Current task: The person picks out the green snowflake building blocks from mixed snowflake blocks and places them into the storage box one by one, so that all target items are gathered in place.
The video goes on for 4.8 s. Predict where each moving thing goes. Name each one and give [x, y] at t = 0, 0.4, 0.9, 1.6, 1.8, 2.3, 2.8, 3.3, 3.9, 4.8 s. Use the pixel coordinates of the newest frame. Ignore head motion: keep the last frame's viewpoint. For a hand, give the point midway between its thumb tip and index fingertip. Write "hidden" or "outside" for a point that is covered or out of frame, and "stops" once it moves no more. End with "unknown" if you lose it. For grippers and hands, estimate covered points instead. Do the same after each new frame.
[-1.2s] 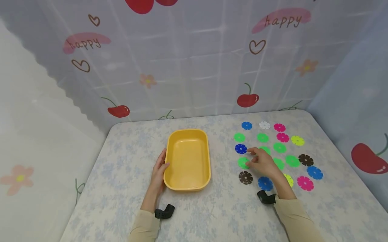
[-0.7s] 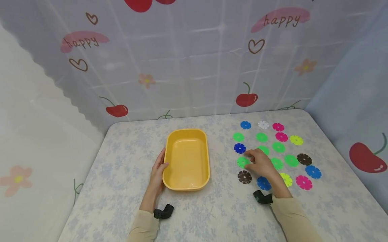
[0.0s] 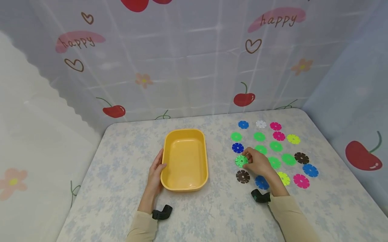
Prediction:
green snowflake block: [241, 161] [241, 161] [243, 158] [226, 140] [215, 136] [195, 137] [184, 141] [179, 144] stops
right hand: [244, 161] [246, 159] [247, 155] [231, 138] [220, 134] [200, 135] [189, 139] [185, 141] stops

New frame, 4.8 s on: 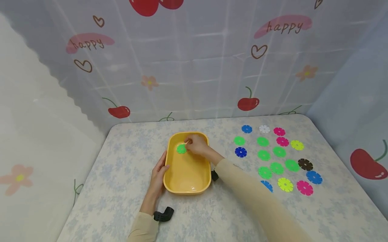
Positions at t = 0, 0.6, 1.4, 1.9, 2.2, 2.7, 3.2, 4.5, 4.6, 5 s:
right hand: [186, 144] [222, 162] [274, 165] [272, 169] [272, 170] [268, 172] stops

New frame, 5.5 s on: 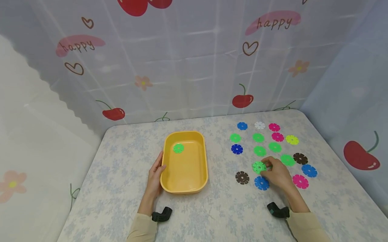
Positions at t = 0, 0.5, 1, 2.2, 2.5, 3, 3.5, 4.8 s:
green snowflake block: [259, 167] [260, 167] [259, 164] [202, 145] [190, 147] [180, 152] [178, 156] [179, 159]
right hand: [263, 168] [264, 167] [265, 162] [208, 143] [194, 145] [185, 150] [183, 154] [184, 156]

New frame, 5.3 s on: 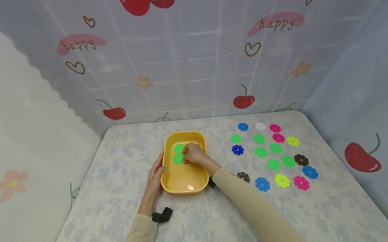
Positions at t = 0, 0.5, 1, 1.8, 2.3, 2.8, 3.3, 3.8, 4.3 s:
right hand: [184, 156] [183, 153] [219, 155] [281, 153] [280, 159] [280, 162] [277, 164] stops

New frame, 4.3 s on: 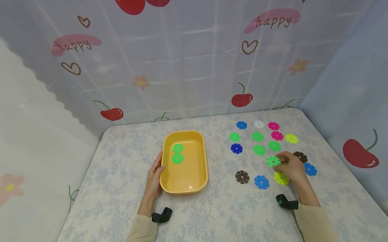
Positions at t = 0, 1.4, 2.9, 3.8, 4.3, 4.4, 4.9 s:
green snowflake block: [273, 161] [255, 150] [179, 158] [178, 169] stops
right hand: [277, 163] [261, 149] [186, 157] [183, 167] stops

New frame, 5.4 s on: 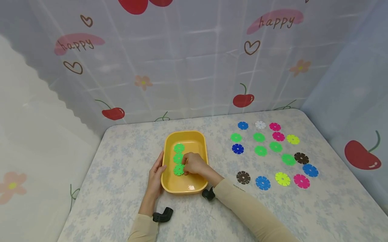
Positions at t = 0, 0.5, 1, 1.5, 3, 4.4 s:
right hand: [185, 168] [186, 168] [183, 166] [196, 163] [297, 157] [291, 160]

